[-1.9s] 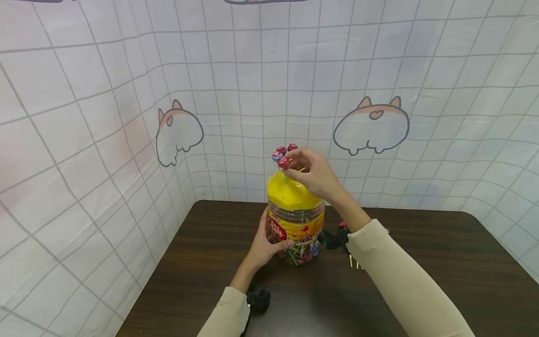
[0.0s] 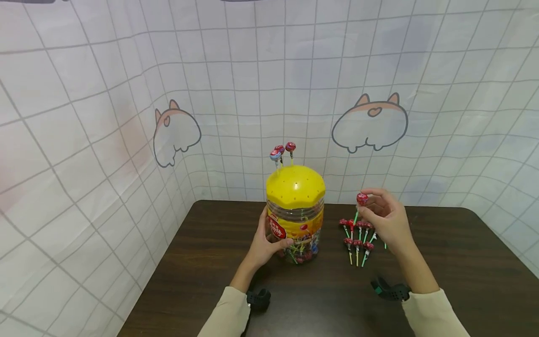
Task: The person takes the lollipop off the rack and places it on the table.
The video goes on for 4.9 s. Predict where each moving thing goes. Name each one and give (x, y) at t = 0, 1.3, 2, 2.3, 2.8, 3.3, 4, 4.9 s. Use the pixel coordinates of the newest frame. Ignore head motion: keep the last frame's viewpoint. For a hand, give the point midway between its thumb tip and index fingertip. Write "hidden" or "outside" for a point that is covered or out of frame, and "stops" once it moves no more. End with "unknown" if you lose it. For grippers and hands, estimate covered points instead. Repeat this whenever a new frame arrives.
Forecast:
red lollipop with green stick: (360, 203) (378, 246) (378, 250) stops
right hand: (354, 199) (372, 240) (372, 244) (372, 245) (373, 246) (373, 244) (349, 205) (290, 151)

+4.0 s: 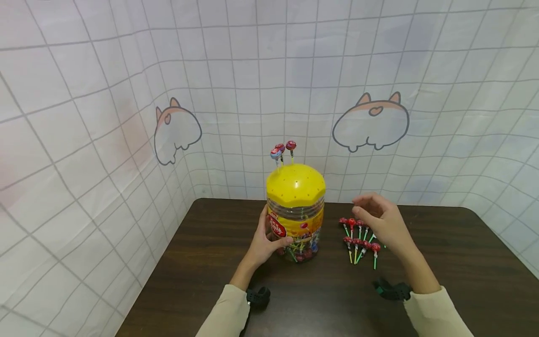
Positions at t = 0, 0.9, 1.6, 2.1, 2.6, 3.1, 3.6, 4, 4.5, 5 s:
dark red lollipop with yellow stick: (291, 150) (291, 149) (311, 137) (357, 185) (383, 222) (387, 234) (388, 246) (387, 248) stops
right hand: (349, 204) (290, 150) (307, 136) (350, 181) (374, 218) (380, 230) (380, 241) (379, 243) stops

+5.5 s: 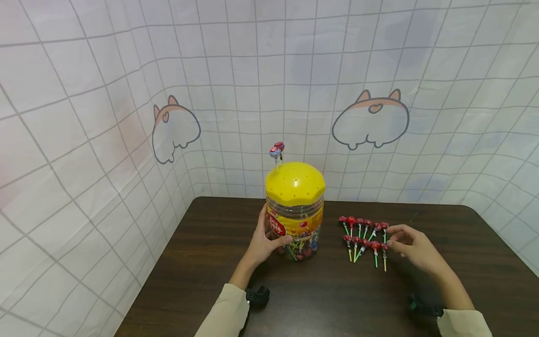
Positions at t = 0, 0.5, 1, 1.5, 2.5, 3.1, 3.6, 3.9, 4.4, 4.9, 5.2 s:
blue lollipop with yellow stick: (275, 154) (275, 154) (275, 154) (276, 155) (298, 150) (345, 184) (373, 216) (384, 225) (394, 239) (394, 247) (394, 251)
right hand: (381, 233) (356, 209) (309, 170) (281, 155) (295, 150) (339, 180) (366, 212) (376, 219) (386, 232) (386, 242) (386, 245)

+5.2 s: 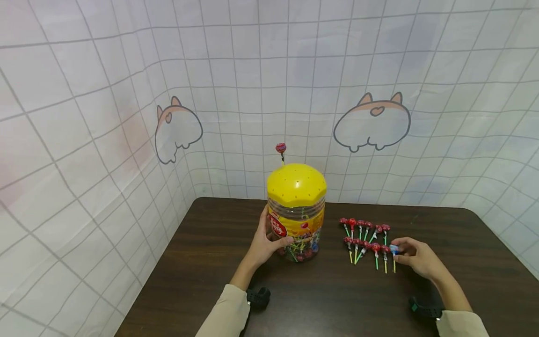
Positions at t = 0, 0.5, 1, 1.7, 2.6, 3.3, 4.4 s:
dark red lollipop with yellow stick: (281, 152) (281, 152) (281, 152) (281, 152) (282, 152) (283, 149) (319, 155)
right hand: (387, 247) (387, 247) (388, 234) (336, 191) (283, 152) (281, 149) (315, 155)

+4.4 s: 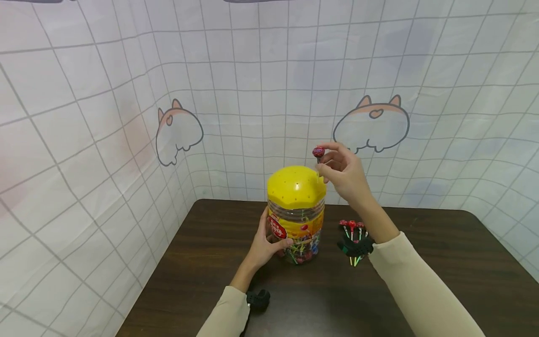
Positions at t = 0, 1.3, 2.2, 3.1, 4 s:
dark red lollipop with yellow stick: (318, 157) (396, 210) (406, 228) (399, 231) (395, 233)
right hand: (314, 157) (387, 207) (396, 223) (390, 228) (389, 229)

